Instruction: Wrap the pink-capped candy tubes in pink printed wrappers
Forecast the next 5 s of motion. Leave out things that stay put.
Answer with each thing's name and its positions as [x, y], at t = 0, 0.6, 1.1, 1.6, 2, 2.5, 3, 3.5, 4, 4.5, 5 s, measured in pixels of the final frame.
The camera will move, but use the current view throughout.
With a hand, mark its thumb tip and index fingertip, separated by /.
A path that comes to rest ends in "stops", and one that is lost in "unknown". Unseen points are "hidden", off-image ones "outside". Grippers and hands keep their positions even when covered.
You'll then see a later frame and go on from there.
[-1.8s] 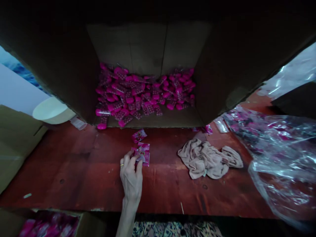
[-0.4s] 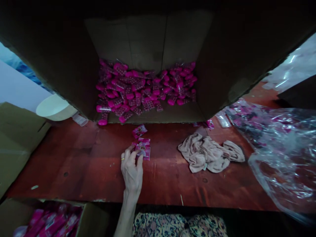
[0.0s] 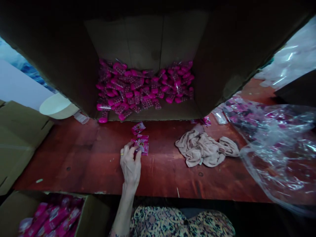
pink printed wrapper: [139, 128] [139, 128] [139, 128] [136, 129] [135, 139] [141, 144] [142, 150] [127, 149] [120, 144] [121, 144] [127, 143]
pink-capped candy tube: hidden hidden hidden hidden hidden hidden hidden hidden hidden [143, 131] [144, 143]
left hand: [139, 150]/[141, 148] [139, 150]/[140, 147] [138, 150]/[139, 145] [131, 145]/[132, 142] [134, 140]/[134, 138] [137, 143]/[139, 143] [134, 143]/[136, 146] [123, 145]/[123, 143] [114, 143]/[112, 141] [115, 142]/[115, 140] [120, 138]/[121, 137]

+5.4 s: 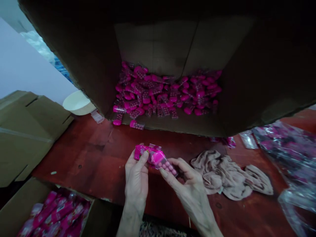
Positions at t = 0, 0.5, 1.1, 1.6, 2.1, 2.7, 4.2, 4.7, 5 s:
pink printed wrapper: [144, 153] [149, 150] [165, 146] [165, 147] [165, 149] [165, 148] [182, 156] [184, 150] [179, 152]
pink-capped candy tube: [164, 163] [166, 166] [175, 164] [173, 166] [170, 166] [170, 165] [177, 174] [170, 176] [162, 168]
left hand: [147, 150]/[144, 145] [155, 148]/[152, 148] [170, 152]/[175, 154] [170, 152]/[176, 157] [174, 160]/[177, 157] [175, 164]/[172, 160] [182, 168]/[180, 173] [171, 162]/[178, 165] [156, 154]/[167, 159]
right hand: [164, 169]/[163, 163] [166, 171]/[166, 166] [170, 172]/[170, 163] [171, 173]/[168, 164] [178, 173]/[171, 164] [177, 160]/[175, 157] [187, 147]/[187, 147] [191, 140]/[188, 142] [185, 150]/[181, 143]

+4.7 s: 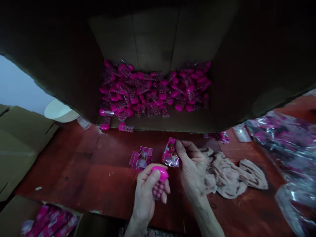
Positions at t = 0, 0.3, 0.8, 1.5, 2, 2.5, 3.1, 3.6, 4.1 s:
pink printed wrapper: [171, 153] [168, 154] [170, 169] [157, 161] [162, 164] [158, 163] stops
pink-capped candy tube: [159, 182] [149, 174] [154, 180] [146, 175] [149, 179] [143, 176] [145, 177] [147, 178] [144, 177]
left hand: [159, 167]/[167, 169] [143, 159]/[155, 164] [152, 161]/[162, 164] [142, 157]/[152, 160] [144, 160]/[155, 161] [137, 158]/[147, 158] [138, 160]/[148, 159] [140, 160]/[151, 160] [138, 161]/[149, 160]
right hand: [179, 141]/[176, 143] [174, 152]/[171, 144] [174, 161]/[171, 163] [170, 173]/[171, 163] [175, 171]/[168, 162] [173, 168]/[168, 160] [175, 170]/[170, 165] [169, 169]/[164, 162] [167, 167]/[162, 158]

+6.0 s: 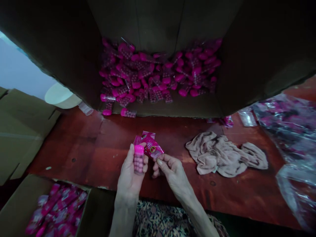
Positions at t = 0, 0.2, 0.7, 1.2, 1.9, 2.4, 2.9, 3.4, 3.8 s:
pink printed wrapper: [154, 149] [150, 146] [157, 148] [157, 144] [156, 143] [156, 141] [157, 144] [158, 141] [161, 143]
pink-capped candy tube: [139, 159] [137, 158] [142, 159] [146, 158] [168, 159] [164, 162] [165, 162] [166, 157] [167, 162]
left hand: [134, 146]/[145, 144] [130, 145]/[141, 142] [135, 145]/[147, 143] [140, 146]/[147, 142] [141, 144]/[149, 139] [159, 147]/[142, 131] [160, 149]/[159, 142] [166, 145]/[168, 146] [170, 148]/[175, 149]
right hand: [155, 158]/[155, 164] [162, 157]/[158, 157] [159, 156]/[157, 160] [150, 162]/[150, 151] [168, 163]/[170, 155] [166, 165]/[165, 154] [166, 164]/[163, 154] [169, 162]/[165, 150] [170, 163]/[164, 153]

